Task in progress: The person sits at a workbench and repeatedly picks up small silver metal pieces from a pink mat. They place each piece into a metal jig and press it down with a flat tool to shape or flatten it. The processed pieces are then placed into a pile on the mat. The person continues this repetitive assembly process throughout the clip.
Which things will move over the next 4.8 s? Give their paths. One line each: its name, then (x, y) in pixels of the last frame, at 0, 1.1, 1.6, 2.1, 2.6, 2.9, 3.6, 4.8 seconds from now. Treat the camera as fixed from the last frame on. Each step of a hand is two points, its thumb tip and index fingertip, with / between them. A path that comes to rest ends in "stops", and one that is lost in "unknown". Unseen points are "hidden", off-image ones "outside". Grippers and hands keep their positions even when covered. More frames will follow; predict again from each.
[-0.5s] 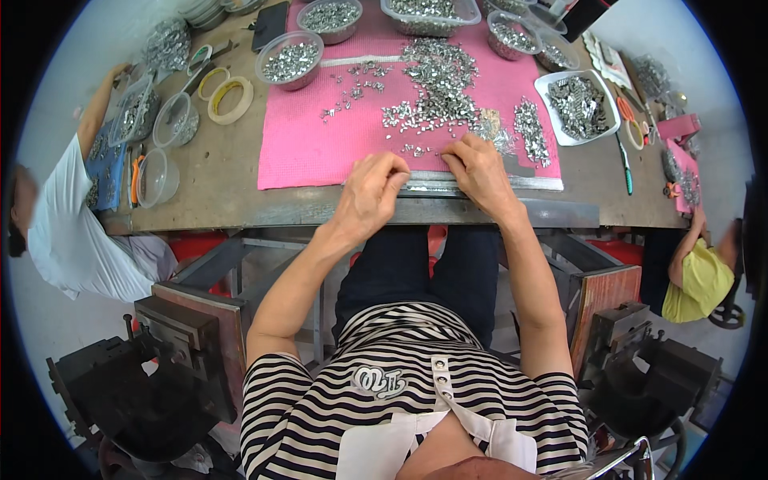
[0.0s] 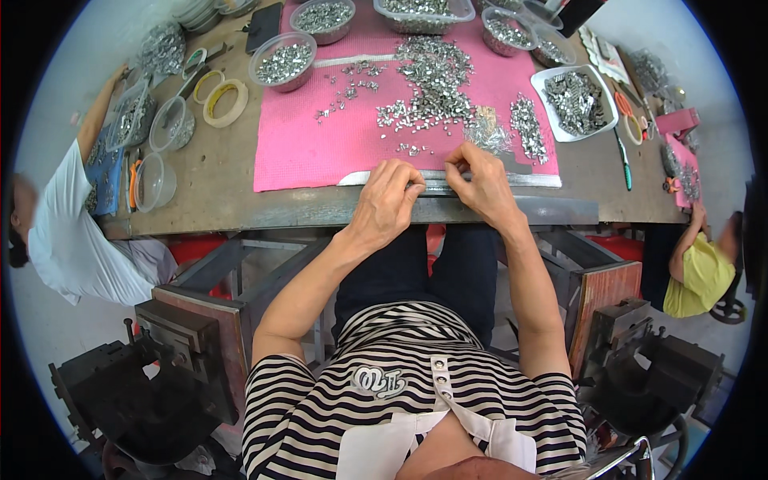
left hand: (418, 185)/(415, 181) (400, 153)/(398, 146) (405, 149)/(403, 143) (409, 164)/(411, 158) (401, 155)/(401, 151) (414, 174)/(414, 170) (428, 189)/(429, 183) (427, 195)/(422, 187)
right hand: (447, 167)/(452, 163) (433, 191)/(436, 186) (424, 146)/(426, 142) (444, 186)/(446, 182) (441, 189)/(442, 185) (438, 178)/(437, 171) (440, 157)/(443, 155) (425, 144)/(426, 141)

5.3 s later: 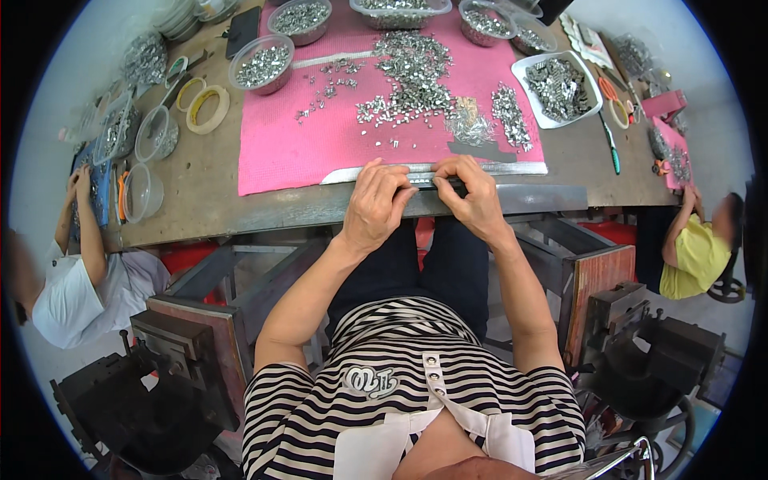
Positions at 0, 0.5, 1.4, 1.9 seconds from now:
long dark metal jig: (421, 182) (421, 183) (493, 199) (638, 330)
right hand: (439, 181)/(443, 176) (437, 182)/(438, 175) (491, 233)/(505, 199) (591, 340)/(605, 346)

